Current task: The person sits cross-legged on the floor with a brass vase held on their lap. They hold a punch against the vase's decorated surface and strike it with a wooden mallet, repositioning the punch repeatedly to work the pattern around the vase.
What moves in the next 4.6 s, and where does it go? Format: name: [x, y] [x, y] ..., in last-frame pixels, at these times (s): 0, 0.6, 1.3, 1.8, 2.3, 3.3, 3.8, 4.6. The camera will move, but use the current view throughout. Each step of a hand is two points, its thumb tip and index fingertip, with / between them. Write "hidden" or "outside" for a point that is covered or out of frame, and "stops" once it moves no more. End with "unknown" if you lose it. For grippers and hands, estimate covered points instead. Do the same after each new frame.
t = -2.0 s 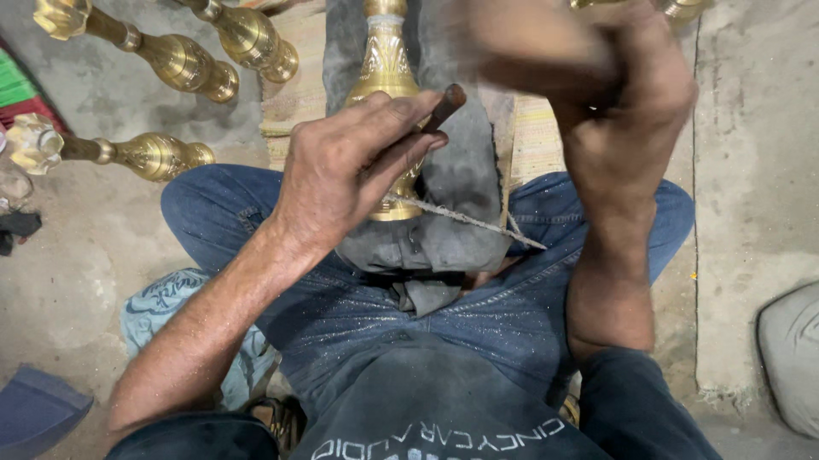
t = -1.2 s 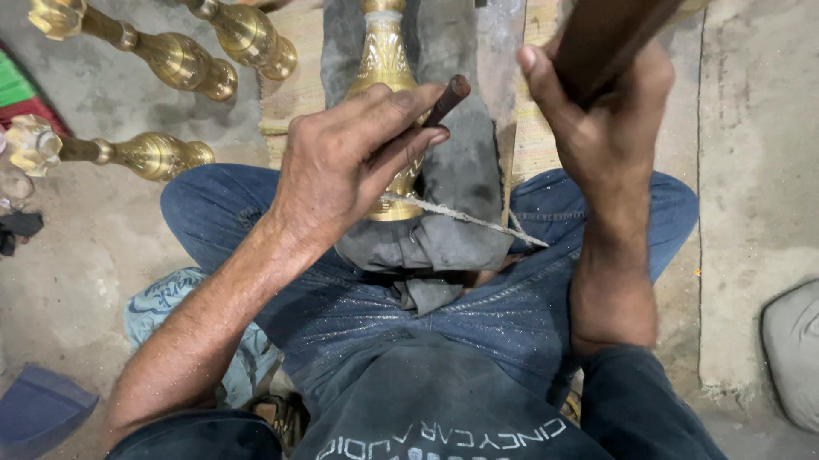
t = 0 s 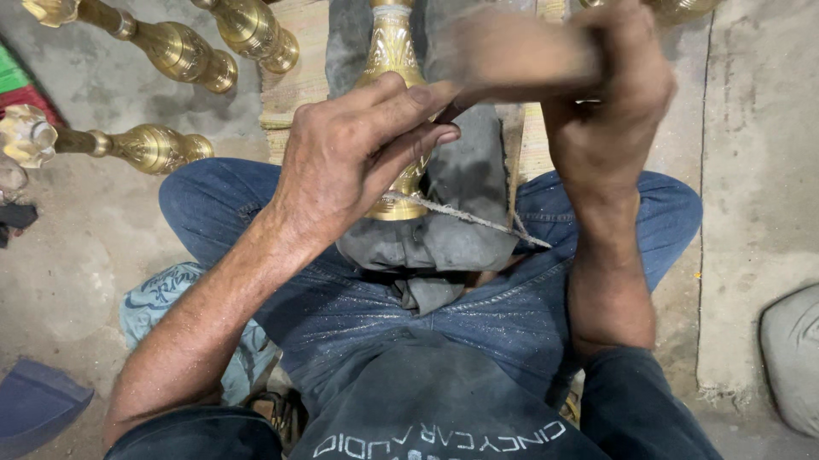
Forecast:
dark metal punch: [448, 111] [450, 115] [466, 113] [467, 114] [471, 115] [478, 121] [478, 127] [479, 140]
wooden block mallet: [537, 57] [543, 80] [628, 40] [553, 81] [682, 44] [630, 56] [653, 62] [616, 80]
left hand: [448, 144]/[454, 94] [448, 140]/[454, 94] [453, 147]/[470, 93] [455, 146]/[474, 92] [456, 149]/[479, 94] [458, 150]/[489, 96] [457, 155]/[491, 106] [454, 160]/[498, 120]
right hand: [539, 54]/[562, 46] [537, 24]/[567, 31] [549, 19]/[567, 16] [537, 24]/[567, 25] [566, 18]/[594, 13] [585, 10]/[618, 6] [585, 7]/[623, 8] [560, 25]/[600, 34]

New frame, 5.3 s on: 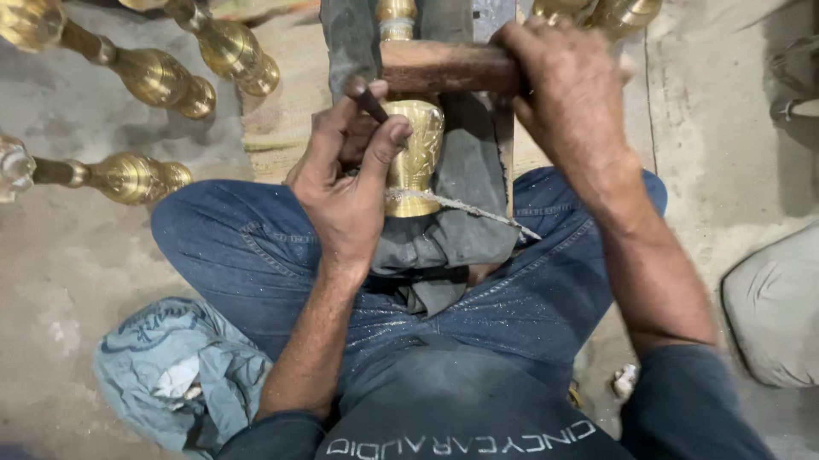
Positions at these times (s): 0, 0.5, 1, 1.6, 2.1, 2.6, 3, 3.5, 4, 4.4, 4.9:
dark metal punch: [375, 110] [396, 111] [398, 108] [404, 108] [409, 104] [414, 109] [419, 107] [420, 104] [426, 105] stops
wooden block mallet: [461, 69] [443, 33] [455, 26] [472, 16] [435, 26] [428, 52] [446, 44] [455, 37] [571, 38] [503, 37] [571, 40]
left hand: [398, 130]/[367, 93] [411, 126]/[387, 92] [415, 126]/[391, 85] [416, 125]/[394, 89] [420, 130]/[399, 96] [425, 128]/[407, 91] [426, 130]/[412, 86] [428, 133]/[413, 94] [432, 134]/[419, 91] [433, 134]/[422, 89] [432, 139]/[423, 97]
right hand: [504, 81]/[504, 50] [560, 28]/outside unknown

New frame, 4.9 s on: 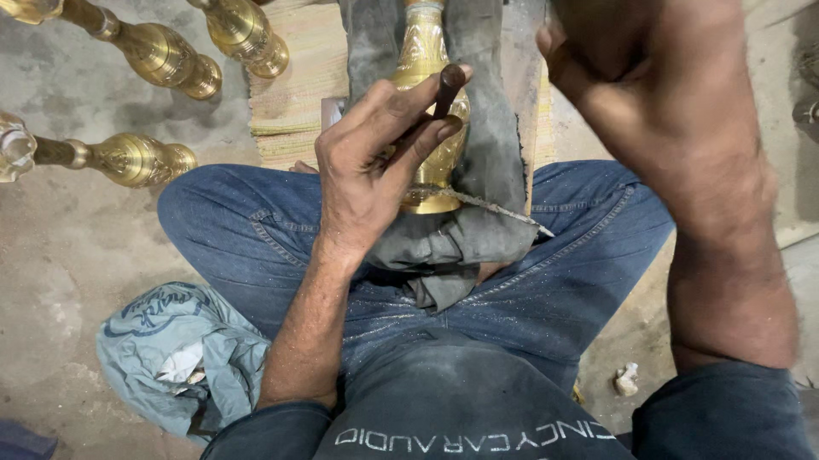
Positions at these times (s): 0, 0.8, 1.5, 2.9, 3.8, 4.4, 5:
dark metal punch: [444, 101] [419, 97] [441, 118] [454, 116] [453, 120] [462, 111] [459, 117]
wooden block mallet: [601, 32] [532, 66] [540, 76] [545, 65] [519, 74] [626, 83] [590, 85]
left hand: [448, 130]/[440, 86] [420, 114]/[417, 89] [439, 146]/[439, 102] [449, 145]/[446, 104] [453, 146]/[451, 102] [456, 146]/[460, 94] [454, 149]/[454, 111]
right hand: [587, 69]/[590, 40] [575, 101]/[596, 68] [582, 109]/[593, 77] [584, 94]/[611, 68] [577, 94]/[607, 88] [585, 96]/[604, 75] [590, 94]/[615, 79]

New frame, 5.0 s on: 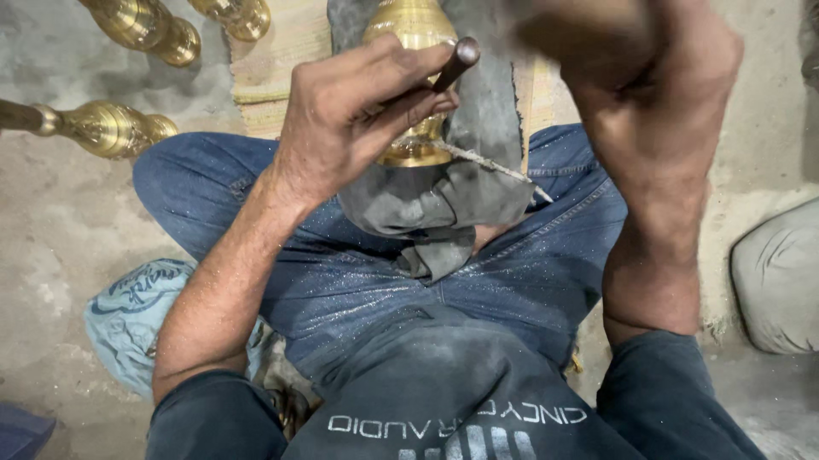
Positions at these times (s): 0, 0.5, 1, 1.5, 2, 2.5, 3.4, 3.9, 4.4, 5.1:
dark metal punch: [449, 73] [446, 76] [444, 87] [452, 86] [454, 86] [441, 97] [444, 70] [444, 73] [448, 70] [459, 67]
wooden block mallet: [589, 36] [622, 29] [540, 36] [585, 41] [641, 35] [529, 48] [650, 29] [512, 30] [547, 28] [652, 31]
right hand: [589, 46]/[615, 27] [608, 34]/outside [582, 55]/[625, 19] [600, 63]/outside [634, 62]/[640, 13] [597, 69]/[644, 25] [606, 66]/[638, 10] [604, 51]/[627, 9] [598, 58]/outside [588, 38]/[633, 20]

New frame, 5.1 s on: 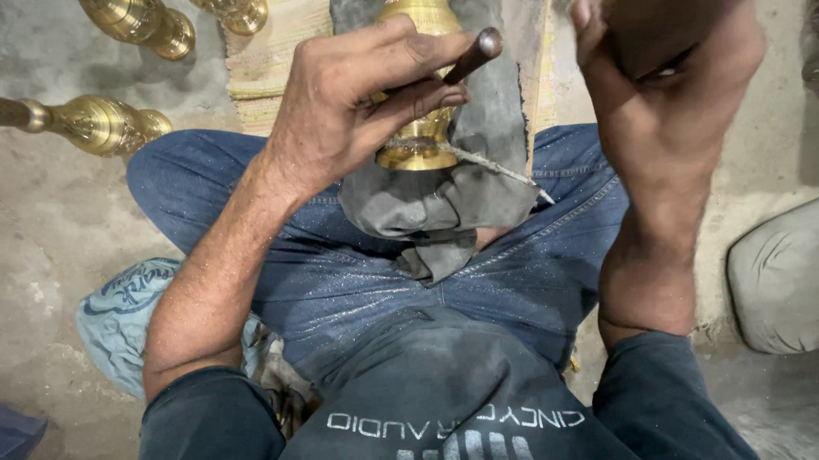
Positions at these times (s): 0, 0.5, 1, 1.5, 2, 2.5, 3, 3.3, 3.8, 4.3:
dark metal punch: [463, 66] [467, 66] [464, 75] [473, 73] [468, 79] [458, 84] [324, 80] [409, 81] [411, 74] [420, 75]
wooden block mallet: [659, 32] [623, 37] [566, 33] [689, 30] [571, 37] [571, 43] [450, 13] [460, 9] [483, 9] [466, 17]
engraved brass vase: [420, 23] [420, 23] [420, 23] [420, 23] [420, 23] [420, 23] [405, 56] [406, 38] [439, 91] [439, 91]
left hand: [449, 100]/[457, 52] [450, 102]/[459, 52] [448, 101]/[465, 48] [451, 107]/[467, 53] [454, 106]/[469, 55] [450, 106]/[450, 58] [352, 91]/[331, 55] [429, 102]/[406, 53] [426, 94]/[412, 63] [431, 91]/[413, 55]
right hand: [594, 38]/[640, 20] [610, 59]/[646, 21] [602, 68]/[629, 45] [602, 53]/[630, 46] [611, 64]/[654, 19] [606, 68]/[648, 10] [422, 90]/outside [447, 72]/outside [610, 14]/outside [602, 31]/outside

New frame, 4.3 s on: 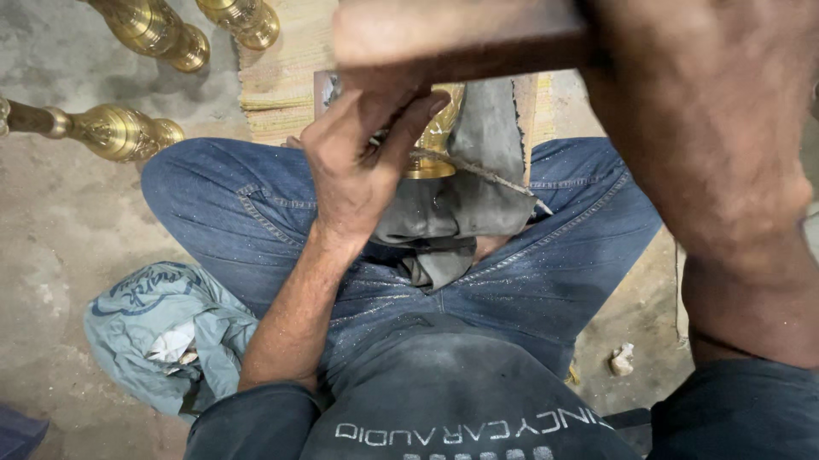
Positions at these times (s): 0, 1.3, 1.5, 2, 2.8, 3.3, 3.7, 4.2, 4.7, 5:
dark metal punch: [422, 89] [421, 72] [421, 76] [425, 88] [425, 83] [424, 93] [418, 84] [414, 87] [421, 104] [417, 91]
wooden block mallet: [467, 36] [590, 19] [601, 19] [476, 36] [592, 24] [474, 37] [540, 27] [470, 34] [475, 48] [481, 33]
left hand: [433, 104]/[417, 70] [433, 105]/[415, 71] [437, 104]/[420, 64] [436, 107]/[421, 70] [435, 112]/[419, 81] [438, 114]/[421, 75] [434, 113]/[418, 89] stops
right hand: [596, 50]/[602, 3] [601, 60]/[610, 22] [597, 58]/[610, 19] [602, 53]/[615, 16] [607, 53]/[622, 20] [599, 44]/[607, 14] [589, 62]/[606, 42] [580, 57]/[604, 31] [615, 66]/[620, 45] [613, 61]/[611, 38]

